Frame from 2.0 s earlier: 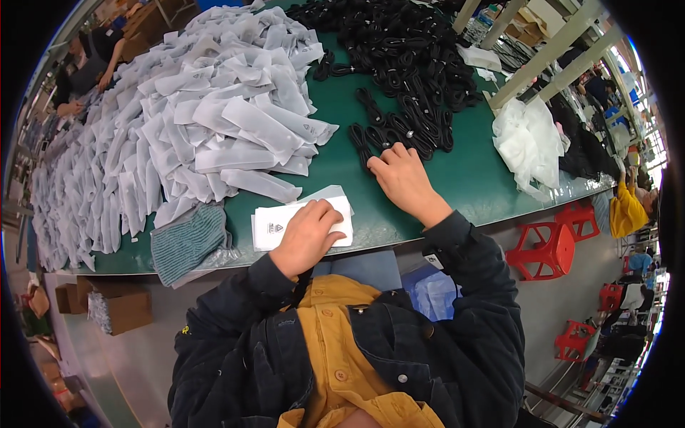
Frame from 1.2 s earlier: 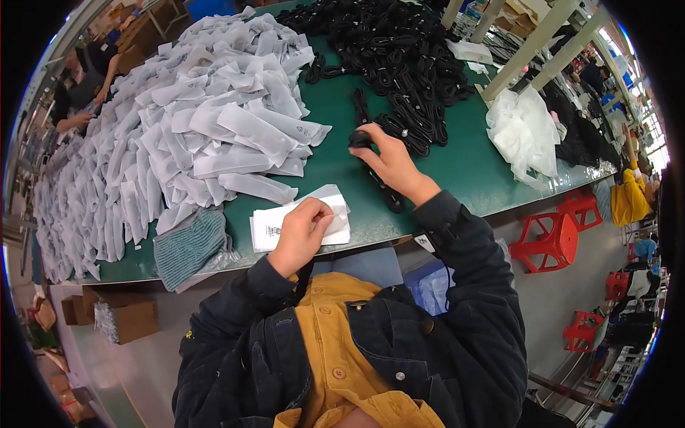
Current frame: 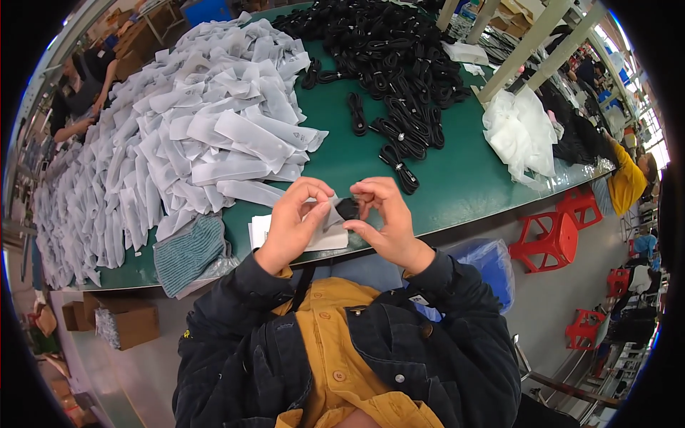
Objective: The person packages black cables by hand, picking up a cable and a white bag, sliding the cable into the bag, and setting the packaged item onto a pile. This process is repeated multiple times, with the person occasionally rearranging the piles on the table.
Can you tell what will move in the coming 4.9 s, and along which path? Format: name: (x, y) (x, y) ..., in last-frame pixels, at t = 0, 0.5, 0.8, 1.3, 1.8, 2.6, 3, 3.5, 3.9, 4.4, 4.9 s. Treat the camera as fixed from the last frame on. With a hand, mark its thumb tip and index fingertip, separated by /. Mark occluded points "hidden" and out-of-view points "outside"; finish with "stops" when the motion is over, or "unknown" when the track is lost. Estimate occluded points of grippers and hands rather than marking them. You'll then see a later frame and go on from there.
coiled black cable: (376, 197) (376, 197) (379, 195) (371, 207) (357, 229) hidden hidden hidden hidden hidden hidden
coiled black cable: (399, 169) (399, 169) (399, 169) (399, 169) (399, 169) (399, 165) (386, 209) (367, 211) (364, 233) (359, 211) hidden
translucent white bag: (321, 219) (265, 141) (256, 126) (256, 126) (256, 126) hidden hidden hidden hidden hidden hidden
translucent white bag: hidden (298, 229) (298, 229) (297, 230) (298, 227) (263, 144) (268, 165) stops
translucent white bag: hidden hidden hidden hidden hidden (299, 229) (299, 229) (298, 231) (296, 226) (307, 220) (317, 218)
left hand: (327, 206)/(325, 204) (237, 133)/(244, 122) (316, 225)/(317, 210) (330, 226)/(326, 223) (329, 228)/(326, 224) (231, 134)/(235, 124) (338, 232)/(334, 225) (330, 228)/(326, 225) (331, 230)/(327, 225) (331, 219)/(325, 214) (322, 189)/(326, 192)
right hand: (345, 222)/(350, 197) (379, 179)/(370, 163) (397, 210)/(380, 201) (371, 223)/(378, 206) (368, 236)/(369, 221) (418, 182)/(399, 165) (391, 215)/(385, 190) (366, 230)/(370, 212) (365, 241)/(360, 225) (353, 225)/(352, 207) (341, 219)/(336, 213)

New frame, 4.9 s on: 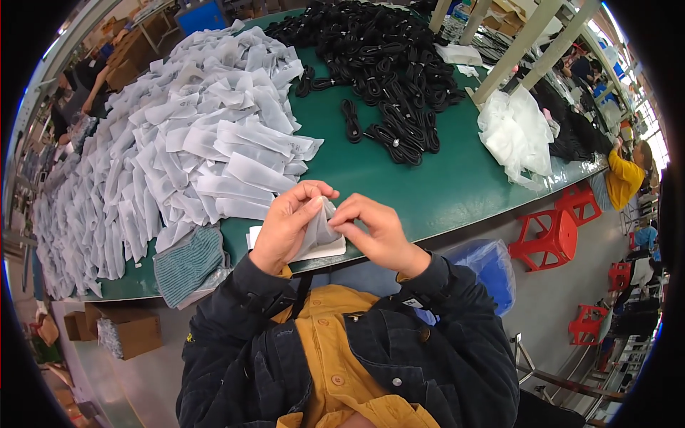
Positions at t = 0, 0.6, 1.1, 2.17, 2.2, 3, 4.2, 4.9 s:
coiled black cable: hidden (385, 161) (372, 207) (360, 247) (362, 243) hidden hidden hidden
coiled black cable: hidden (401, 161) (401, 161) (401, 161) (401, 161) (401, 161) (365, 223) (362, 235)
translucent white bag: (315, 227) (266, 179) (266, 179) (266, 179) (266, 179) hidden hidden hidden
translucent white bag: hidden (297, 238) (296, 239) (292, 221) (294, 225) (261, 166) (221, 145) (221, 145)
left hand: (319, 199)/(323, 201) (330, 239)/(329, 232) (325, 233)/(322, 231) (324, 241)/(324, 238) (326, 243)/(327, 240) (224, 145)/(239, 140) (333, 239)/(327, 234) (325, 233)/(324, 230)
right hand: (338, 228)/(334, 222) (387, 186)/(391, 174) (394, 230)/(395, 223) (383, 247)/(380, 242) (383, 243)/(379, 239) (392, 179)/(382, 164) (376, 230)/(374, 215) (376, 244)/(372, 226)

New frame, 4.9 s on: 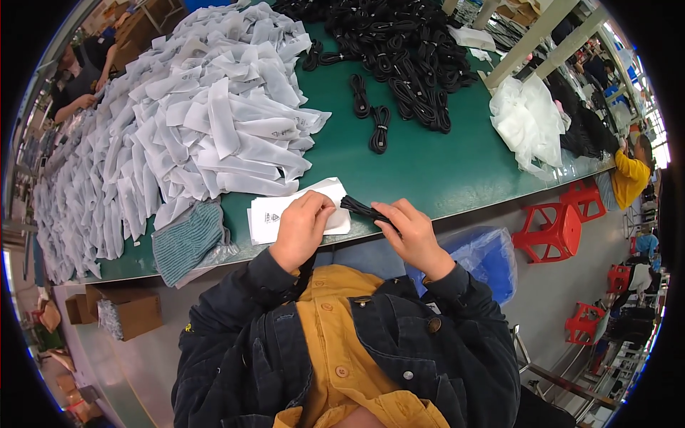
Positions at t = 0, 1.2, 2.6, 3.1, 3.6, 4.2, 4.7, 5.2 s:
coiled black cable: (368, 212) (337, 156) (347, 205) hidden hidden hidden hidden hidden
coiled black cable: (379, 128) (379, 128) (379, 128) (379, 128) (379, 128) (379, 128) (366, 138) (377, 194)
translucent white bag: (299, 216) (307, 184) (318, 231) (332, 245) (258, 83) (221, 118) stops
left hand: (328, 210)/(327, 206) (302, 149)/(315, 146) (306, 180)/(319, 183) (317, 202)/(326, 204) (230, 88)/(223, 86) (209, 253)/(201, 245) (316, 224)/(315, 213) (338, 216)/(334, 210)
right hand: (381, 223)/(378, 204) (333, 188)/(331, 165) (338, 220)/(339, 211) (344, 213)/(353, 208) (386, 114)/(390, 97) (394, 137)/(395, 111) (363, 151)/(361, 135) (377, 208)/(377, 183)

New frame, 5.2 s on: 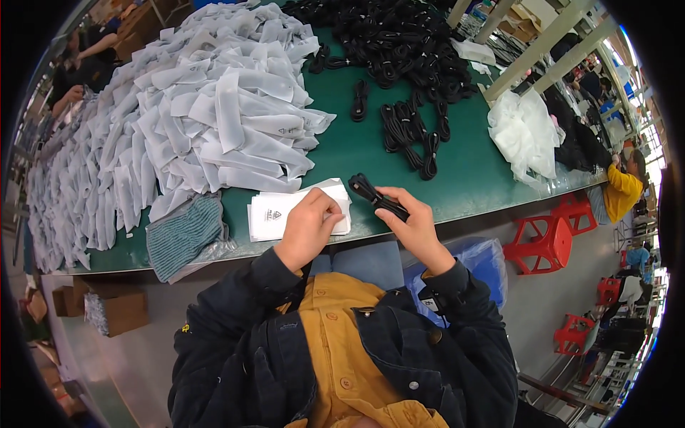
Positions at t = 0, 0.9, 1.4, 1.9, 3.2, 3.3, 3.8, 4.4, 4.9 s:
coiled black cable: (378, 198) (365, 226) (354, 229) (359, 226) hidden hidden hidden hidden hidden
coiled black cable: hidden hidden hidden hidden hidden hidden (397, 169) (369, 213) (359, 221)
translucent white bag: (300, 215) (296, 216) (297, 215) (292, 205) (326, 218) (320, 191) (273, 123) stops
left hand: (337, 219)/(334, 213) (326, 226)/(329, 218) (325, 222)/(327, 218) (327, 223)/(328, 220) (327, 183)/(332, 189) (297, 154)/(308, 151) (337, 215)/(337, 205) (332, 215)/(327, 213) (325, 214)/(321, 210)
right hand: (378, 211)/(379, 187) (374, 224)/(370, 230) (362, 235)/(360, 222) (365, 229)/(356, 217) (351, 198)/(348, 192) (379, 166)/(375, 157) (396, 177)/(403, 163) (380, 221)/(376, 211) (366, 235)/(362, 211)

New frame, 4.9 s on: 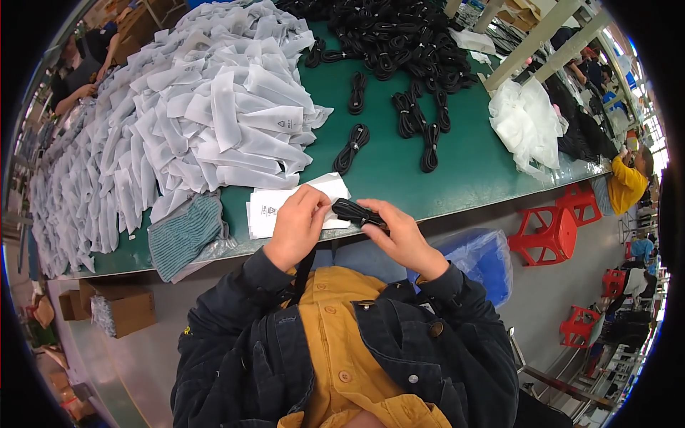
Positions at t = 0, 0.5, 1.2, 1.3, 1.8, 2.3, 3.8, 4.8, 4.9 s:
coiled black cable: (351, 149) (351, 149) (351, 149) (351, 149) (351, 149) (351, 149) (351, 149) (371, 207) (369, 211)
translucent white bag: (298, 211) (297, 211) (298, 212) (298, 214) (299, 213) (297, 211) (252, 102) (264, 144) (264, 144)
left hand: (325, 208)/(321, 204) (324, 213)/(321, 210) (327, 216)/(325, 212) (320, 213)/(317, 209) (321, 210)/(318, 208) (324, 211)/(321, 208) (232, 96)/(230, 84) (328, 208)/(325, 205) (328, 208)/(325, 204)
right hand: (367, 228)/(362, 204) (368, 225)/(360, 201) (364, 229)/(355, 208) (368, 224)/(358, 201) (378, 218)/(361, 191) (372, 236)/(344, 222) (356, 150)/(354, 127) (383, 215)/(375, 198) (383, 217)/(374, 200)

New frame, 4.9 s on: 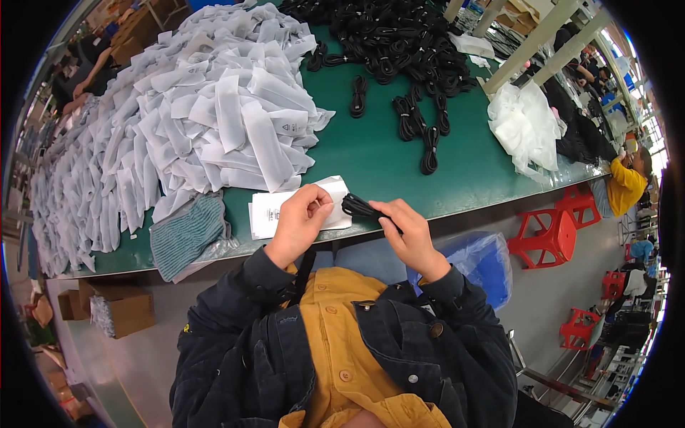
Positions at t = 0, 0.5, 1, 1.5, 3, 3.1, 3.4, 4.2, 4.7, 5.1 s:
coiled black cable: (369, 212) (357, 216) (356, 201) hidden hidden hidden hidden hidden hidden hidden
coiled black cable: hidden hidden hidden hidden hidden hidden hidden (399, 165) (386, 171) (386, 185)
translucent white bag: (300, 212) (299, 211) (302, 208) (252, 134) hidden hidden hidden hidden hidden hidden
heap of white bagged cables: (179, 129) (179, 129) (179, 129) (179, 129) (176, 103) (181, 102) (210, 81) (174, 132) stops
bunch of black coiled cables: (391, 37) (391, 37) (391, 37) (391, 37) (391, 37) (391, 37) (398, 41) (401, 87) stops
left hand: (329, 210)/(326, 206) (327, 210)/(323, 209) (334, 202)/(329, 199) (237, 113)/(236, 102) (252, 152)/(265, 125) (250, 153)/(262, 126) (249, 153)/(259, 126) (193, 216)/(188, 194) (214, 240)/(208, 233) (340, 212)/(339, 203)
right hand: (383, 219)/(375, 201) (375, 223)/(368, 207) (362, 214)/(359, 190) (379, 155)/(376, 134) (337, 92)/(337, 68) (337, 97)/(337, 72) (346, 59)/(356, 37) (396, 116)/(393, 102) (394, 188)/(389, 171) (391, 197)/(389, 176)

